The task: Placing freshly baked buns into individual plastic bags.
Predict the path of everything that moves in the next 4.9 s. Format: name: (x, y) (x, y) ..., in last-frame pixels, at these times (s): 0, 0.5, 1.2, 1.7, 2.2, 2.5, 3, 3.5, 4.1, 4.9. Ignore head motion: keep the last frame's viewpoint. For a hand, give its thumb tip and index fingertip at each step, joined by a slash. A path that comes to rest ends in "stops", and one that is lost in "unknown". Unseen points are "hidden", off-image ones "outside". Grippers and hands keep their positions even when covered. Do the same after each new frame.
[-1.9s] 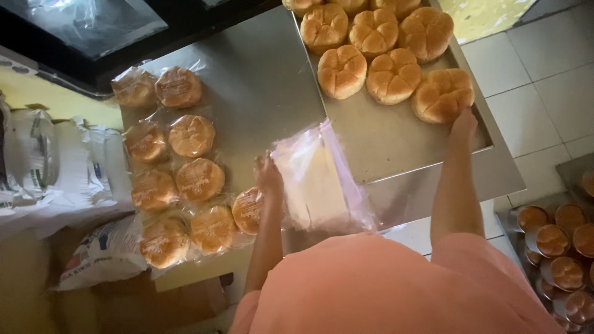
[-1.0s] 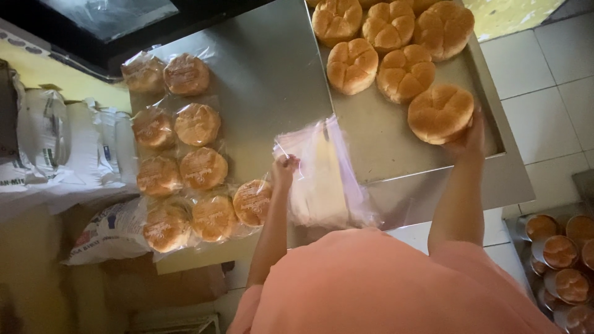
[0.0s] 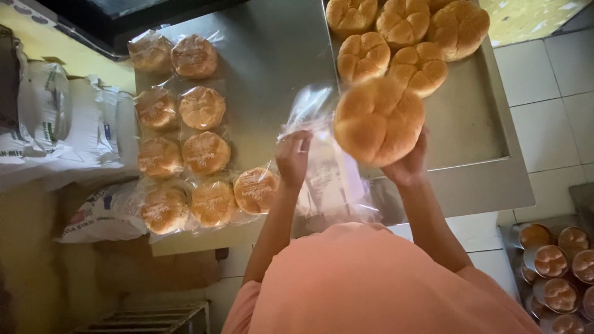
golden round bun: (379, 122) (356, 134) (359, 143) (363, 153) (362, 139) (363, 138) (366, 137) (366, 137) (361, 132) (351, 141)
clear printed plastic bag: (316, 144) (318, 146) (308, 136) (310, 138) (311, 124) (308, 127) (295, 134) (288, 138) (284, 143) (316, 90)
left hand: (312, 135)/(308, 134) (315, 145)/(310, 137) (320, 150)/(319, 136) (333, 169)/(335, 143) (333, 165)/(325, 140) (330, 163)/(326, 142) (334, 163)/(326, 148) (331, 156)/(329, 153) (334, 160)/(330, 156) (317, 125)/(318, 115)
right hand: (426, 122)/(388, 102) (387, 136)/(372, 113) (394, 127)/(362, 121) (396, 130)/(365, 129) (395, 127)/(363, 118) (398, 127)/(366, 116) (401, 127)/(370, 118) (397, 129)/(372, 119) (391, 126)/(365, 113) (365, 166)/(366, 139)

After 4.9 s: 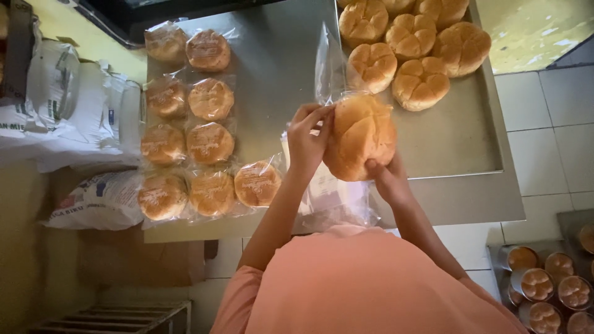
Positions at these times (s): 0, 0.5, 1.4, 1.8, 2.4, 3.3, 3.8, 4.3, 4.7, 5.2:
golden round bun: (360, 136) (357, 140) (365, 133) (367, 131) (359, 133) (362, 117) (376, 110) (384, 116) (369, 120) (357, 125)
clear printed plastic bag: (334, 79) (321, 69) (313, 76) (304, 82) (288, 91) (309, 90) (324, 90) (350, 80) (349, 83) (337, 98)
left hand: (331, 114)/(333, 104) (337, 123)/(342, 113) (340, 134)/(348, 112) (347, 142)/(359, 120) (349, 140)/(360, 124) (320, 132)/(320, 125) (344, 148)/(346, 135) (348, 130)/(342, 101) (338, 112)/(337, 98) (345, 124)/(347, 115)
right hand: (372, 161)/(374, 137) (363, 166)/(371, 129) (399, 146)/(379, 128) (406, 134)/(378, 118) (404, 124)/(368, 111) (404, 119)/(379, 99) (412, 128)/(396, 102) (390, 152)/(397, 124) (362, 156)/(397, 113) (356, 154)/(370, 109)

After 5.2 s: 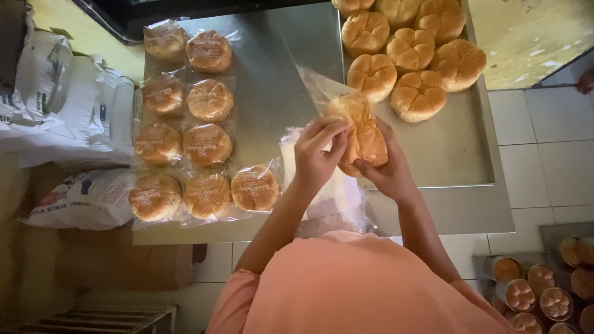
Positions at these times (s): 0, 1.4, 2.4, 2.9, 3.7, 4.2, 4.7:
golden round bun: (357, 135) (369, 105) (340, 103) (265, 92) (299, 135) (276, 129) (244, 128)
clear printed plastic bag: (339, 107) (371, 81) (334, 95) (265, 92) (298, 128) (274, 125) (248, 124)
left hand: (346, 133)/(349, 124) (343, 152)/(325, 136) (336, 147)/(311, 125) (280, 116)/(254, 110) (265, 128)/(270, 118) (241, 128)/(244, 121) (220, 119)/(226, 116)
right hand: (355, 163)/(371, 119) (403, 116)/(383, 98) (378, 90)/(353, 85) (263, 124)/(260, 91) (328, 125)/(325, 118) (315, 125)/(315, 126) (292, 122)/(291, 124)

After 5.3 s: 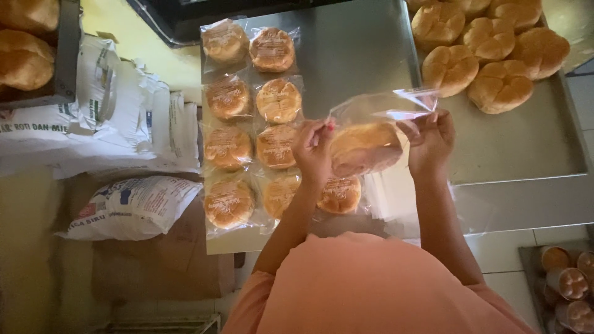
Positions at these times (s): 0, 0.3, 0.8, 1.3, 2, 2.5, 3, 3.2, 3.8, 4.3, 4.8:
golden round bun: (364, 148) (358, 136) (338, 169) (334, 169) (336, 158) (364, 156) (399, 162) (399, 147) (406, 183) (386, 197) (395, 188)
clear printed plastic bag: (373, 133) (368, 129) (344, 158) (341, 159) (352, 153) (384, 150) (412, 155) (415, 143) (410, 173) (387, 189) (394, 184)
thin adhesive backing strip: hidden hidden hidden hidden hidden (444, 79) (484, 127) (501, 148) (540, 196) stops
left hand: (331, 129)/(331, 125) (328, 125)/(327, 122) (330, 148)/(329, 141) (322, 147)/(326, 133) (321, 148)/(325, 136) (343, 142)/(349, 131) (371, 140)/(379, 130) (371, 135)/(380, 124) (389, 140)/(396, 135) (351, 162)/(355, 162) (359, 164)/(358, 162)
right hand: (435, 115)/(429, 116) (428, 119)/(426, 117) (338, 136)/(340, 131) (343, 139)/(341, 133) (504, 86)/(508, 84) (444, 118)/(424, 104) (570, 121)/(558, 146) (495, 190)/(501, 178) (431, 186)/(417, 156) (417, 163)/(410, 166) (425, 159)/(425, 159)

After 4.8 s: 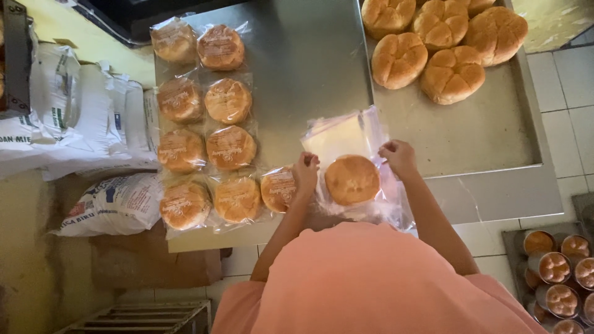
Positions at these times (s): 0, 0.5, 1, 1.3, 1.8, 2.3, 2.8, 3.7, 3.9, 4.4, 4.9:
golden round bun: (352, 180) (350, 176) (333, 160) (334, 160) (334, 161) (334, 159) (337, 165) (317, 131) (311, 127) (295, 25) (295, 25)
clear printed plastic bag: (351, 176) (350, 176) (334, 161) (335, 160) (334, 161) (335, 161) (337, 167) (317, 133) (311, 127) (295, 28) (295, 28)
left hand: (316, 158)/(315, 156) (318, 154)/(325, 148) (298, 148)/(300, 146) (299, 142)/(300, 136) (298, 144)/(301, 138) (298, 146)/(301, 149) (304, 147)/(307, 144) (278, 147)/(309, 128) (272, 144)/(304, 117) (278, 85)/(284, 89) (311, 136)/(296, 139)
right hand: (381, 149)/(381, 149) (381, 148)/(372, 142) (396, 135)/(395, 126) (354, 129)/(355, 112) (353, 125)/(353, 124) (359, 131)/(359, 134) (353, 135)/(353, 134) (316, 181)/(312, 176) (321, 196)/(315, 190) (355, 188)/(350, 185) (381, 163)/(378, 159)

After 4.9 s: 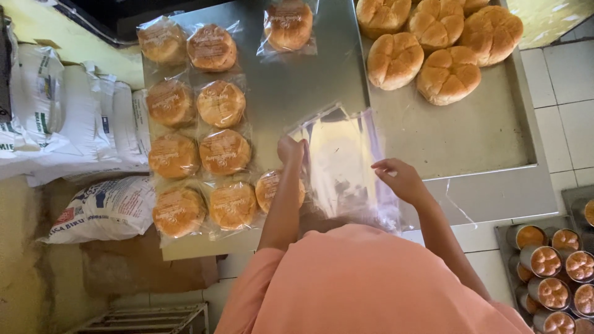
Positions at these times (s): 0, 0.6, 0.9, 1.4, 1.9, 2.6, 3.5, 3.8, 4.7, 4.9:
golden round bun: (448, 75) (448, 75) (445, 77) (449, 79) (439, 93) (459, 120) (495, 143) (466, 151) (459, 159) (454, 157)
left hand: (306, 140)/(291, 143) (304, 145)/(281, 144) (313, 160)/(293, 158) (312, 152)/(293, 153) (310, 148)/(293, 150) (299, 149)/(292, 151) (300, 141)/(296, 140) (296, 139)/(295, 140) (294, 132)/(289, 136) (292, 132)/(291, 135)
right hand: (378, 171)/(375, 167) (453, 124)/(450, 125) (465, 93)/(451, 95) (482, 90)/(464, 77) (477, 111)/(452, 98) (480, 134)/(467, 115) (523, 155)/(513, 120) (505, 154)/(493, 122) (498, 165)/(466, 139) (495, 163)/(463, 140)

